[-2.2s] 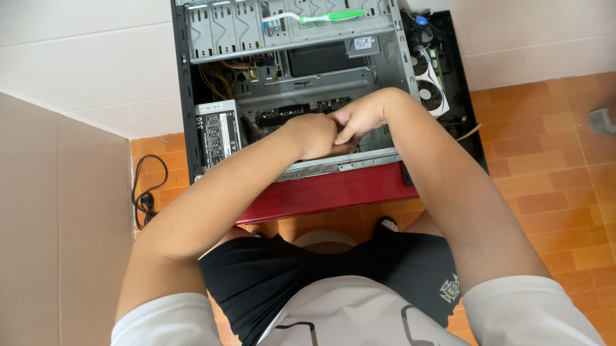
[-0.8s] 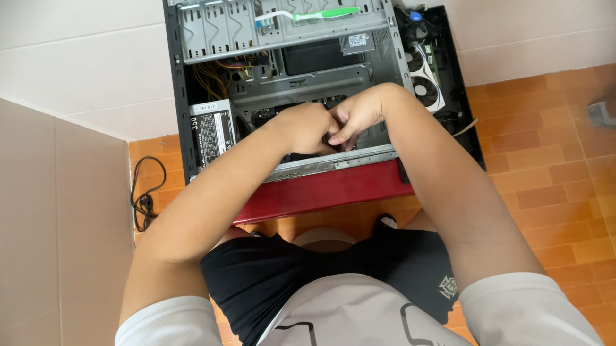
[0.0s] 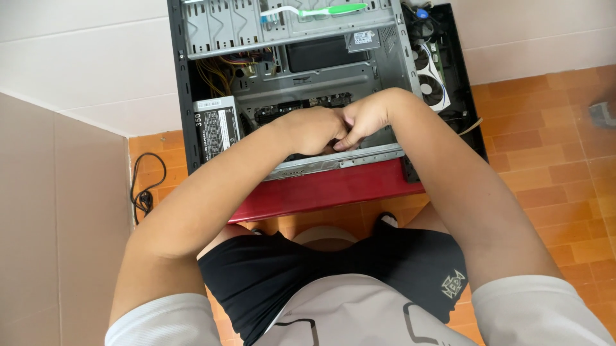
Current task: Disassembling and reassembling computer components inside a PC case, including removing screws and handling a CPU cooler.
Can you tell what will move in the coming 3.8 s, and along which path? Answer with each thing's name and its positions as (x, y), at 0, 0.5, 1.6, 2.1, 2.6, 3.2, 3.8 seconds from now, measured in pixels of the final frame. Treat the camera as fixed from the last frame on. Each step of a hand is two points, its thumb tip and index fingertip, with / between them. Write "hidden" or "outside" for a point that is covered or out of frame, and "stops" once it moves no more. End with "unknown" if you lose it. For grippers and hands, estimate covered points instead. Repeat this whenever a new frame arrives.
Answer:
black-handled screwdriver: (332, 139) (331, 138) (333, 133) (329, 131) (322, 124) (304, 85) (247, 31)
small metal screw: hidden hidden hidden hidden hidden (439, 53) (317, 7)
left hand: (337, 157)/(333, 150) (343, 155)/(337, 148) (340, 149)/(326, 140) (335, 144)/(328, 137) (328, 137)/(321, 128) (319, 96)/(296, 95) (243, 30)/(241, 22)
right hand: (336, 151)/(341, 144) (332, 148)/(319, 128) (454, 137)/(445, 129) (419, 161)/(416, 155) (446, 127)/(441, 123) (439, 50)/(435, 56) outside/(313, 9)

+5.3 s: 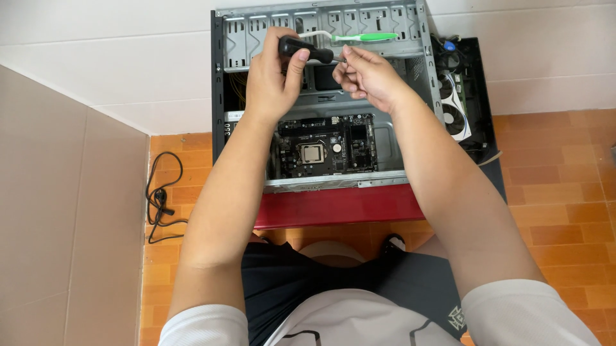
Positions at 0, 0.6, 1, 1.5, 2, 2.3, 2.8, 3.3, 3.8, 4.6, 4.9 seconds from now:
black-handled screwdriver: (306, 50) (307, 52) (304, 53) (300, 60) (303, 64) (293, 74) (285, 131) (288, 147) hidden hidden hidden
small metal screw: (343, 61) (338, 67) (334, 73) hidden hidden hidden hidden hidden hidden hidden hidden
left hand: (304, 50)/(296, 44) (314, 55)/(300, 51) (311, 54)/(298, 51) (312, 60)/(293, 61) (314, 71)/(311, 38) (295, 80)/(297, 50) (281, 131)/(282, 116) (281, 143)/(278, 129) (280, 158)/(280, 146) (279, 166)/(281, 159) (278, 160)/(279, 159)
right hand: (341, 48)/(344, 65) (338, 57)/(336, 71) (335, 62)/(333, 78) (315, 105)/(320, 107) (303, 113)/(305, 113) (284, 120)/(288, 113) (293, 153)/(291, 143) (297, 158)/(302, 159) (296, 149)/(301, 157) (294, 156)/(300, 169) (294, 156)/(298, 168)

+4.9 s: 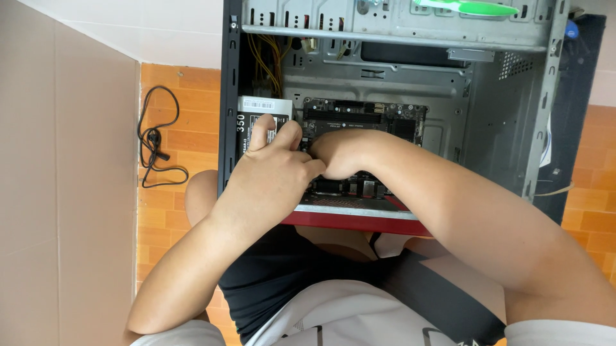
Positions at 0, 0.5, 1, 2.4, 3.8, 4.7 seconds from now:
left hand: (305, 175)/(308, 174) (308, 171)/(305, 175) (304, 173)/(304, 173) (314, 180)/(304, 170) (315, 171)/(309, 157) (314, 171)/(307, 159)
right hand: (324, 164)/(325, 173) (326, 165)/(327, 174) (325, 169)/(326, 172) (316, 188)/(317, 169) (310, 174)/(311, 156) (309, 174)/(314, 157)

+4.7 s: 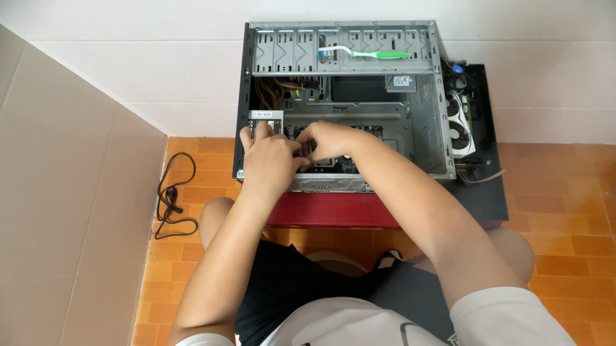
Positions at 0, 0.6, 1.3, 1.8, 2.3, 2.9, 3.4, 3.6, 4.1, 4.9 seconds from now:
left hand: (303, 163)/(297, 155) (297, 165)/(296, 163) (298, 162)/(293, 158) (295, 161)/(292, 159) (299, 163)/(298, 162) (300, 163)/(291, 159) (292, 157)/(287, 158) (294, 159)/(295, 160) (290, 158)/(286, 162) (295, 159)/(291, 162)

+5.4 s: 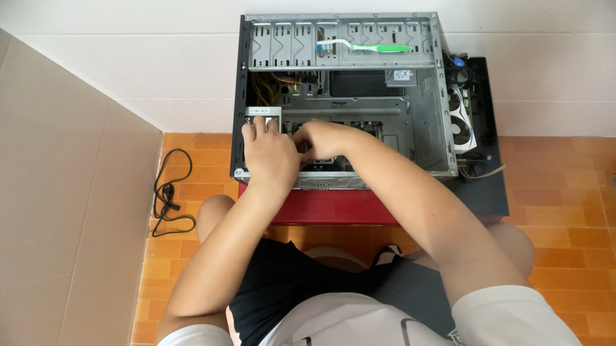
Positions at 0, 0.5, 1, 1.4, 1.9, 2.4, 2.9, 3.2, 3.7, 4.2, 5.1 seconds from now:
left hand: (293, 154)/(279, 149) (300, 157)/(286, 149) (299, 162)/(284, 147) (295, 159)/(283, 146) (297, 159)/(282, 147) (294, 162)/(275, 135) (255, 112)/(258, 96) (255, 115)/(259, 99) (249, 115)/(255, 102) (251, 116)/(259, 104) (252, 116)/(261, 103)

